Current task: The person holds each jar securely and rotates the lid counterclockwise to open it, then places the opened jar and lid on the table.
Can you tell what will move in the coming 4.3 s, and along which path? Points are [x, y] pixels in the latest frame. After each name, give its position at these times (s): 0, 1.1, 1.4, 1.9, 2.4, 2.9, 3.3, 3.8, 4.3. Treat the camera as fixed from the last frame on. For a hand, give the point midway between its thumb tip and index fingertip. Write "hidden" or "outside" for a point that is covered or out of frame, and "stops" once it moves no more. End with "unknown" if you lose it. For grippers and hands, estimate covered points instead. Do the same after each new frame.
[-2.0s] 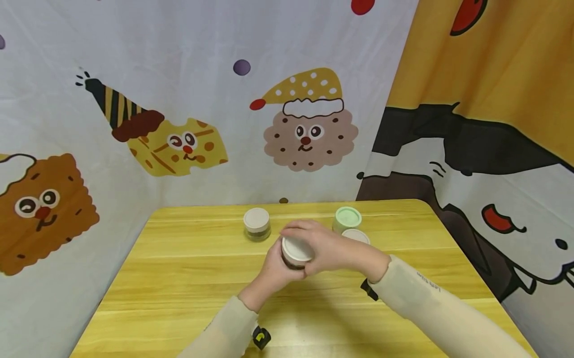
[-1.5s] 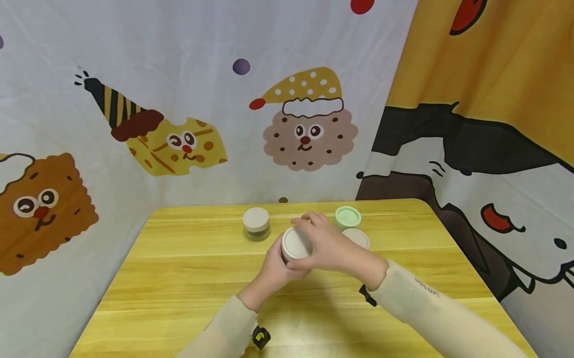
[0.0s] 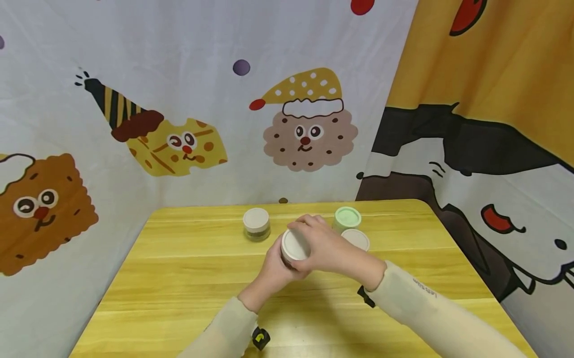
clear jar of brown spices: [293, 256] [295, 256] [291, 252] [259, 247] [225, 247] [205, 252] stops
beige jar lid: [298, 244] [304, 241] [324, 230] [367, 225] [399, 241] [404, 251] [401, 252] stops
left hand: [304, 250] [304, 252] [298, 251] [265, 245] [230, 247] [208, 251] [209, 253] unknown
right hand: [290, 246] [300, 246] [320, 232] [365, 225] [395, 240] [402, 251] [399, 252] [399, 250] [396, 247]

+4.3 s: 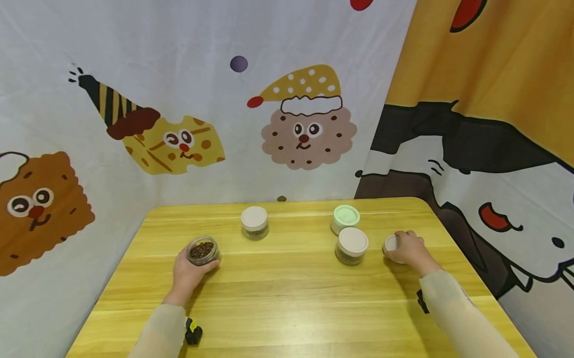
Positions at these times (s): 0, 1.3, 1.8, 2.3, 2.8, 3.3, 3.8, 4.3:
right hand: [394, 245] [395, 247] [394, 244] [390, 220] [351, 217] [328, 233] [324, 240] [323, 239]

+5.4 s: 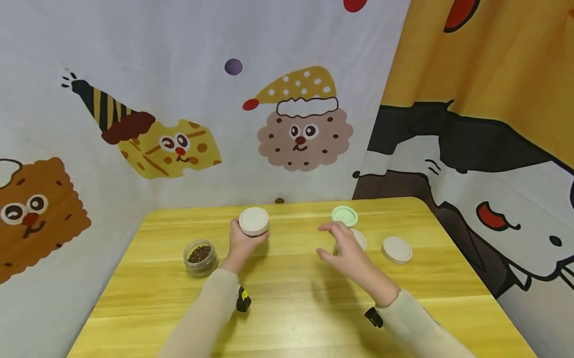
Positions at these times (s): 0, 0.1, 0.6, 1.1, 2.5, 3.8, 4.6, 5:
clear jar with dark contents: [255, 230] [256, 231] [263, 243] [273, 255] [280, 256] stops
beige jar lid: [254, 219] [255, 219] [262, 230] [272, 241] [285, 245] stops
left hand: [257, 226] [258, 225] [270, 235] [281, 245] [294, 250] stops
right hand: [319, 241] [317, 241] [314, 238] [307, 234] [279, 248] stops

